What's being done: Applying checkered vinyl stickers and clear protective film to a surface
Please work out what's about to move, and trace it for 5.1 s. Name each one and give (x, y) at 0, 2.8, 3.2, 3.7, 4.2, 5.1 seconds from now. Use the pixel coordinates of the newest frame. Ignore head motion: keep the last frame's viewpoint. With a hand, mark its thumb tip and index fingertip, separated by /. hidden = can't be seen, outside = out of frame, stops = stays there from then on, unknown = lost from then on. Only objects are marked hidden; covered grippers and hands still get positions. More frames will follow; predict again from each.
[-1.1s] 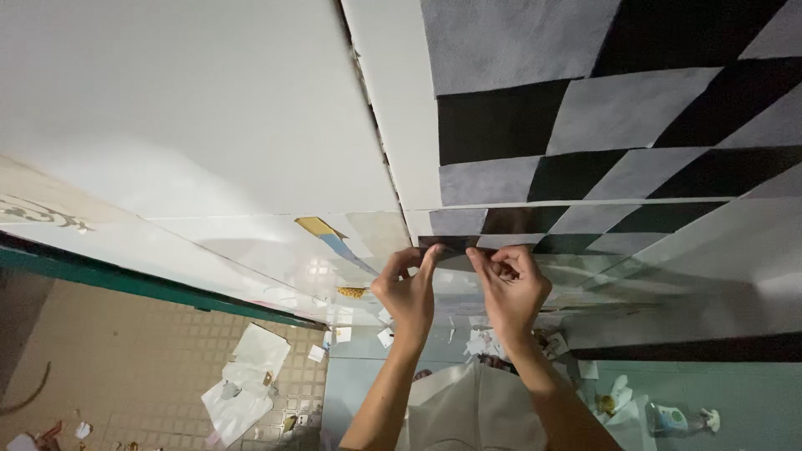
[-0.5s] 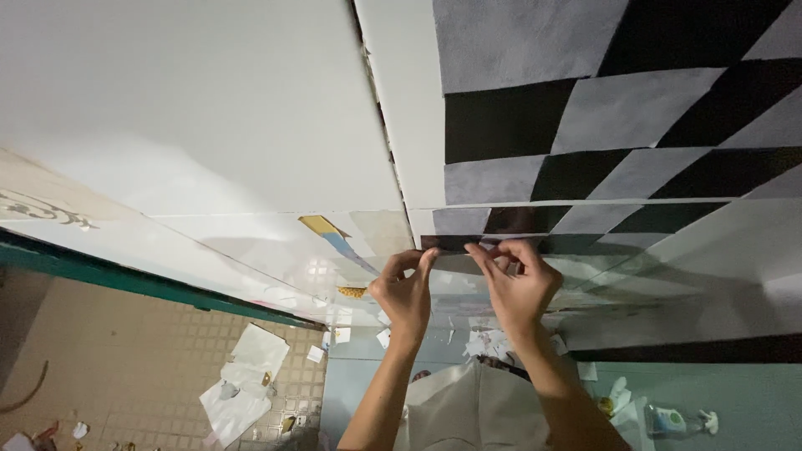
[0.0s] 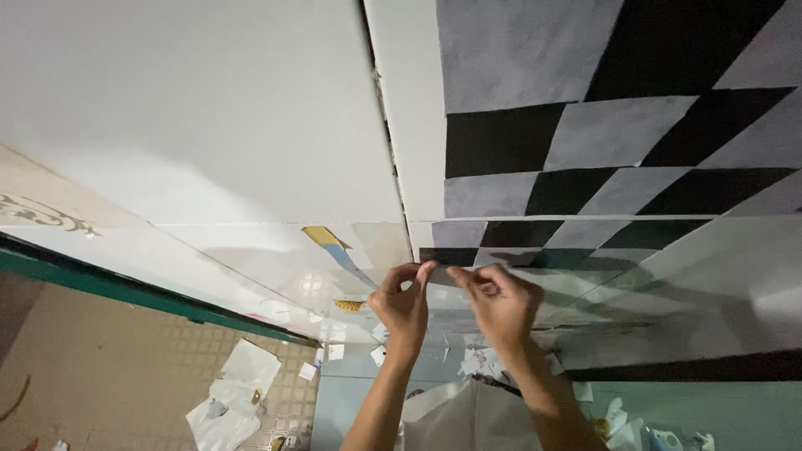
left hand: (436, 259)/(425, 270) (423, 263)/(421, 282) (424, 261)/(419, 280) (423, 263)/(422, 280) (426, 264)/(421, 282) (429, 270)/(435, 293)

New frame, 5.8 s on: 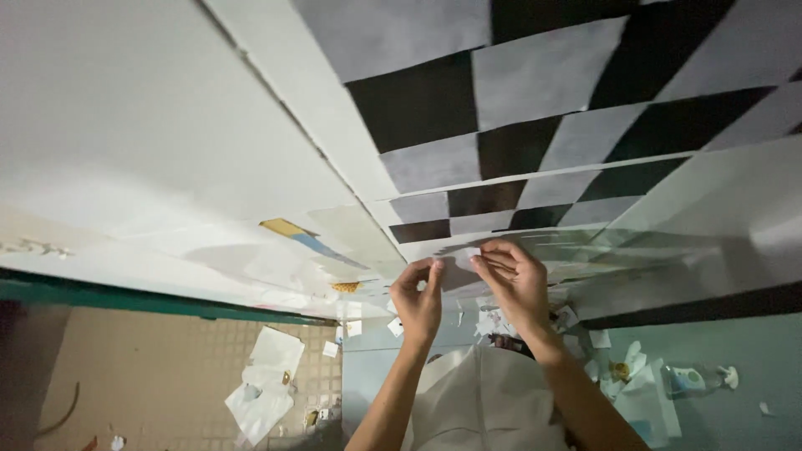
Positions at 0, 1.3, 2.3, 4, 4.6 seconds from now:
grey square vinyl sticker: (457, 268) (429, 254) (429, 249) stops
left hand: (442, 260)/(442, 262) (414, 241)/(411, 248) (413, 254)/(405, 259) stops
right hand: (472, 262)/(484, 248) (446, 237)/(468, 253) (451, 260)/(473, 271) unknown

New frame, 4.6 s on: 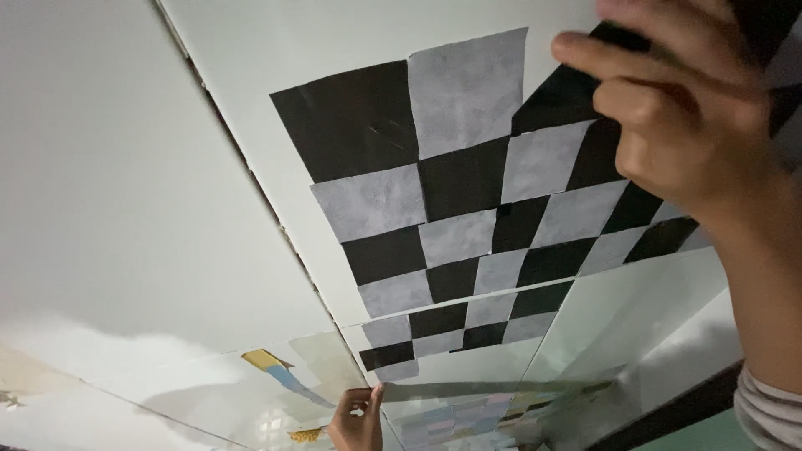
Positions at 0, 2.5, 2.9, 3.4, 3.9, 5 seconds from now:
black square vinyl sticker: (566, 90) hidden (452, 392) (447, 383) (446, 391) (439, 375)
left hand: (379, 384)/(375, 396) (383, 385)/(380, 396) (449, 409)/(433, 385) (445, 392)/(430, 385) (435, 389)/(433, 382) (420, 366)/(415, 373)

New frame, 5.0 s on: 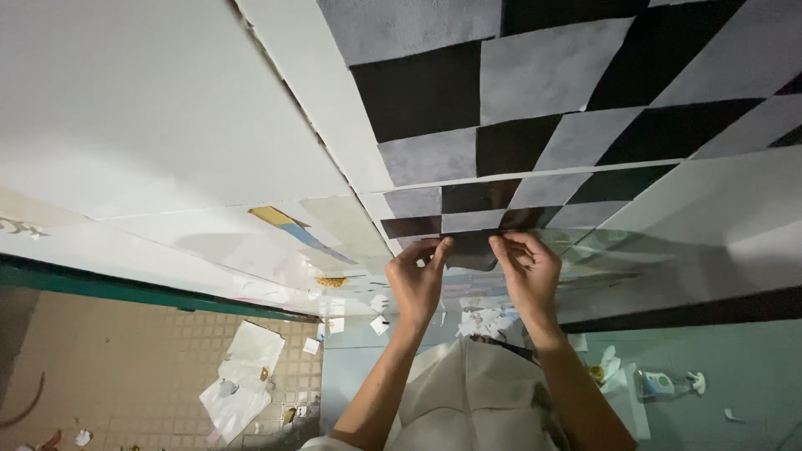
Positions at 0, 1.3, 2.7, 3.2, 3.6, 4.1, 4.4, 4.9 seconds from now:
right hand: (492, 240)/(500, 238) (484, 238)/(492, 237) (484, 231)/(492, 233) (482, 231)/(494, 234) (487, 231)/(503, 240) (485, 236)/(504, 245) (486, 239)/(506, 249) (485, 245)/(508, 252)

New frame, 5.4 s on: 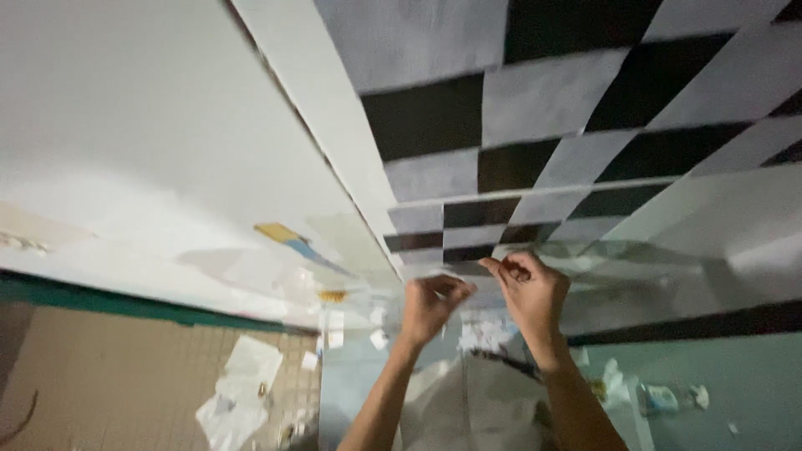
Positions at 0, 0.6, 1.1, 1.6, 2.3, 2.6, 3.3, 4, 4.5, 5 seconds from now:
grey square vinyl sticker: hidden outside outside outside outside outside outside outside (643, 204) (514, 268)
left hand: (474, 286)/(468, 285) (477, 247)/(488, 261) (476, 247)/(490, 258) (478, 245)/(491, 257) (480, 248)/(492, 260) (481, 248)/(493, 259) (482, 249)/(494, 260) (481, 249)/(491, 258) (483, 260)/(490, 263) (496, 262)/(494, 265)
right hand: (483, 261)/(507, 267) (573, 190)/(598, 165) unknown

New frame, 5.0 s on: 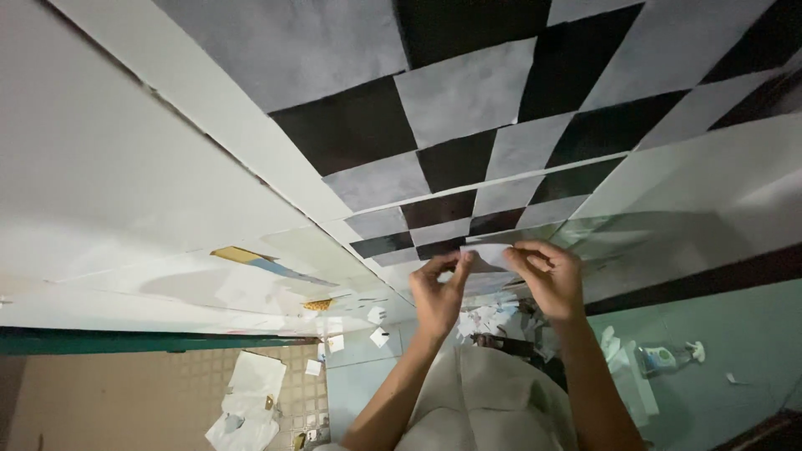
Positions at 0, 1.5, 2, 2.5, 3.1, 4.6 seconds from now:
grey square vinyl sticker: (490, 257) (491, 245) (491, 244) (487, 243) (489, 234) (489, 234)
left hand: (471, 253)/(470, 256) (473, 238)/(474, 242) (469, 240)/(466, 252) (472, 247)/(466, 259) (504, 249)/(512, 238) (484, 249)/(491, 248)
right hand: (504, 255)/(514, 247) (508, 231)/(530, 241) (509, 231)/(527, 245) (503, 239)/(530, 251) (545, 217)/(551, 232) unknown

